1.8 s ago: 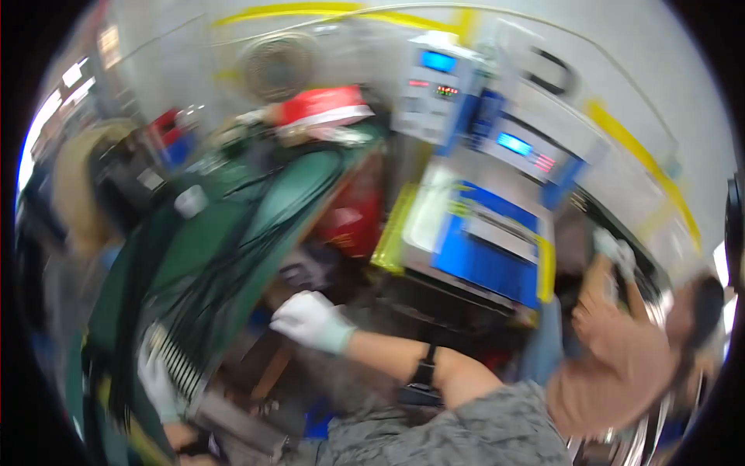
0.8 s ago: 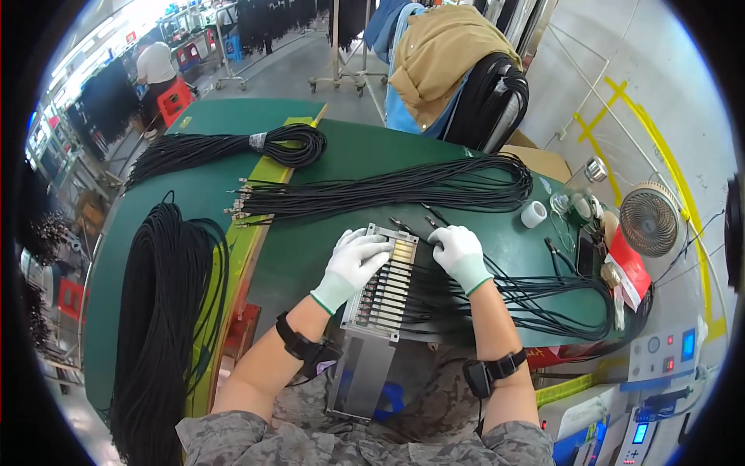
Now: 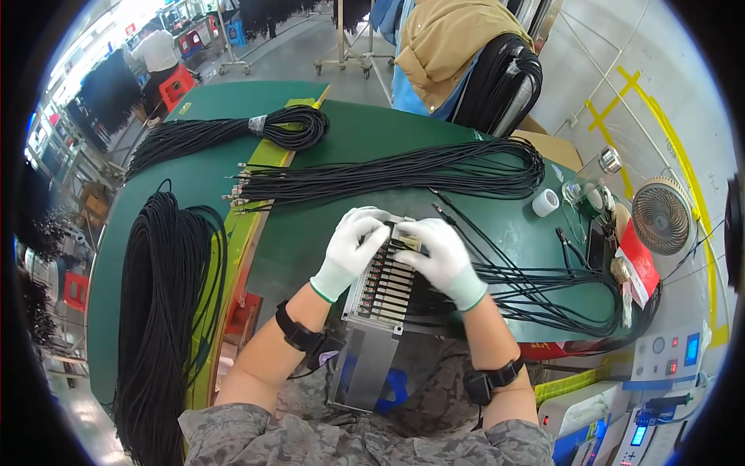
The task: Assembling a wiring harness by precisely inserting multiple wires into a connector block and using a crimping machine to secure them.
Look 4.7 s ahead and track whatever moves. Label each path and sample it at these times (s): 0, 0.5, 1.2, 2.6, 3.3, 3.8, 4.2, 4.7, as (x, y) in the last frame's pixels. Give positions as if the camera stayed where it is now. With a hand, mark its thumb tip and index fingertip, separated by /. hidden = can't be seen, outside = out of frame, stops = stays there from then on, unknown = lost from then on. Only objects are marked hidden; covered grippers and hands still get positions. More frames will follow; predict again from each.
metal connector jig with hinged lid: (382, 291) (381, 291) (382, 290) (382, 286) (384, 289) (385, 289) (395, 297) (404, 294)
black cable with metal plugs: (456, 230) (456, 230) (421, 231) (427, 229) (433, 235) (428, 238) hidden hidden
left hand: (382, 228)/(380, 232) (365, 226)/(367, 220) (364, 227)/(369, 221) (368, 215)/(366, 214) (366, 218)/(368, 215) (373, 220)/(376, 218) (406, 237)/(405, 222) (425, 258)/(427, 240)
right hand: (408, 246)/(406, 232) (425, 242)/(424, 235) (424, 235)/(424, 230) (425, 233)/(428, 229) (435, 238)/(438, 237) (437, 239)/(440, 240) (436, 242)/(438, 239) (465, 225)/(465, 214)

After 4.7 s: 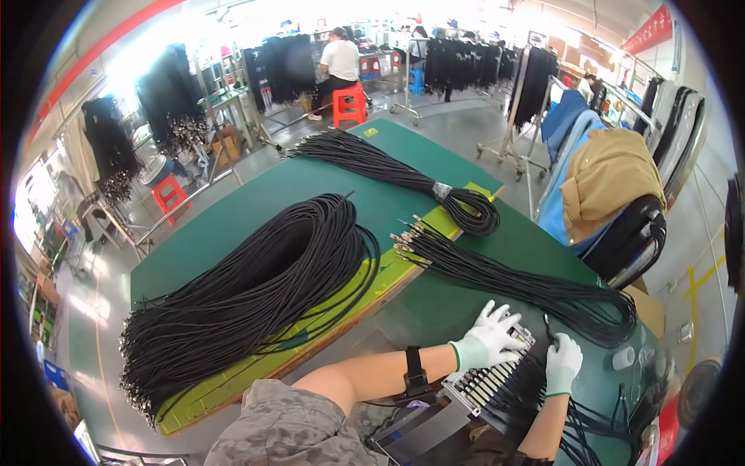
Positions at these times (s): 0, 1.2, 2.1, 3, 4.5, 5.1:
metal connector jig with hinged lid: (480, 382) (470, 371) (468, 359) (487, 353) stops
black cable with metal plugs: (554, 344) (539, 337) hidden hidden hidden hidden
left hand: (514, 360)/(521, 347) (495, 310)/(495, 307) (476, 317)/(478, 315) (468, 336)/(473, 332) stops
right hand: (552, 347)/(556, 338) (530, 340)/(529, 334) (501, 383)/(492, 362) (496, 369)/(517, 344) (531, 423)/(534, 384) (488, 385)/(501, 368)

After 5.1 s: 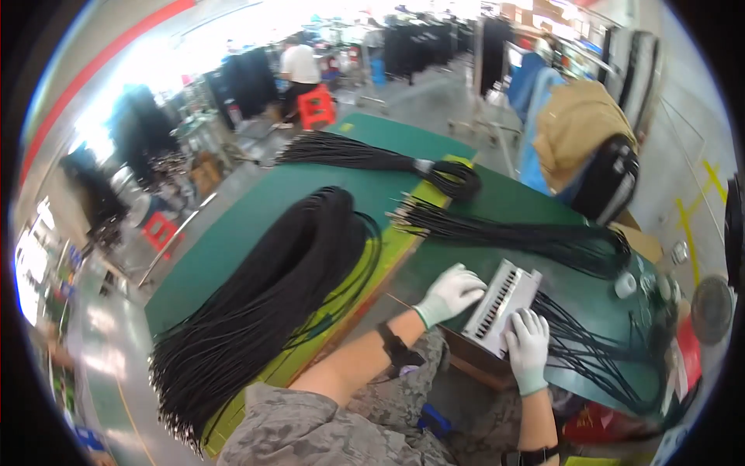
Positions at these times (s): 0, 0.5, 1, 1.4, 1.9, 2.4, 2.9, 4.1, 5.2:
left hand: (478, 292)/(480, 286) (454, 276)/(459, 273) (452, 270)/(454, 267) (452, 271)/(454, 267) (449, 268)/(452, 265) (452, 271)/(455, 268) (467, 291)/(472, 286) (457, 269)/(461, 268) (457, 264)/(459, 255)
right hand: (508, 334)/(516, 315) (491, 320)/(502, 306) (485, 316)/(495, 302) (484, 317)/(493, 303) (484, 314)/(494, 302) (487, 317)/(496, 307) (499, 327)/(507, 312) (533, 403)/(544, 393) unknown

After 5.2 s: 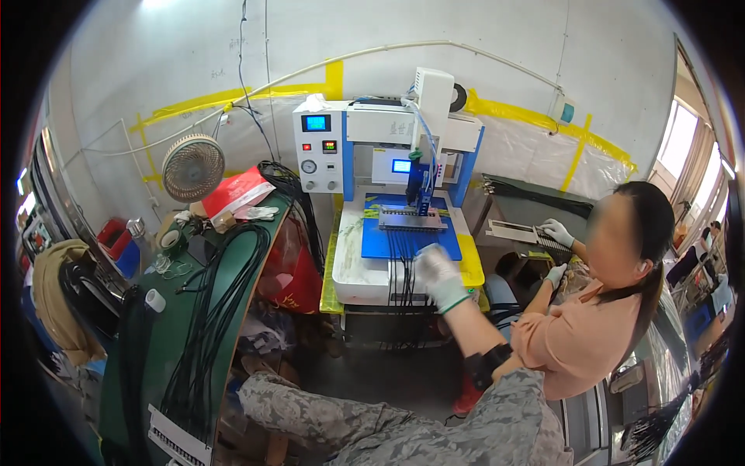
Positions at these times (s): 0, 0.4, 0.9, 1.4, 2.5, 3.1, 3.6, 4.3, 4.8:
left hand: outside/(170, 463) outside/(173, 463) (184, 454)/(182, 453) (182, 450)/(172, 446) (181, 441)/(165, 437) (184, 460)/(166, 455) outside/(163, 461) outside/(160, 465) (185, 461)/(167, 457)
right hand: (424, 256)/(425, 252) (264, 458)/(265, 458) outside outside outside/(313, 458) outside outside outside outside/(323, 464)

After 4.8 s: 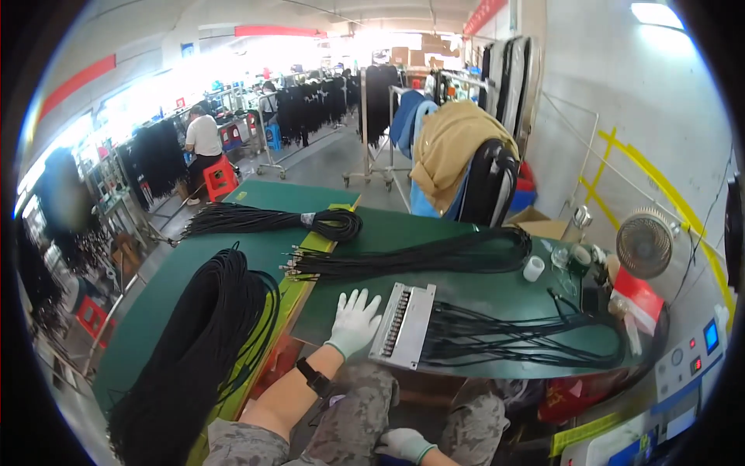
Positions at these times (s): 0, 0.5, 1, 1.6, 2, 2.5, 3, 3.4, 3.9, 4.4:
left hand: (378, 317)/(376, 294) (365, 301)/(359, 303) (359, 295)/(350, 314) (366, 299)/(360, 315) (365, 299)/(367, 304) (390, 314)/(380, 291) (388, 314)/(378, 292) (389, 316)/(379, 293) (361, 310)/(356, 286) (357, 300)/(355, 280)
right hand: (375, 452)/(383, 446) (379, 449)/(390, 444) (383, 449)/(391, 445) (384, 446)/(393, 440) (381, 447)/(390, 443) (385, 446)/(393, 442) (384, 447)/(391, 441) (386, 451)/(388, 441) (363, 447)/(368, 439) (366, 442)/(371, 434)

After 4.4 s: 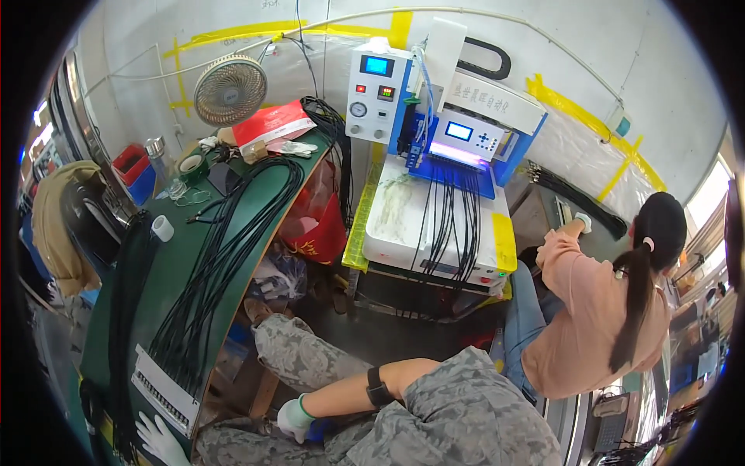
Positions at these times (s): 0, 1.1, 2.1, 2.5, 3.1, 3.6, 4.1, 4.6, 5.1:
left hand: (156, 417)/(138, 413) (167, 404)/(143, 402) unknown
right hand: (304, 443)/(298, 435) (307, 433)/(266, 419) (305, 429)/(266, 420) (305, 430)/(267, 419) (308, 432)/(265, 415) (306, 436)/(269, 420) (308, 441)/(273, 423) (295, 440)/(271, 428) (484, 207)/(486, 204)

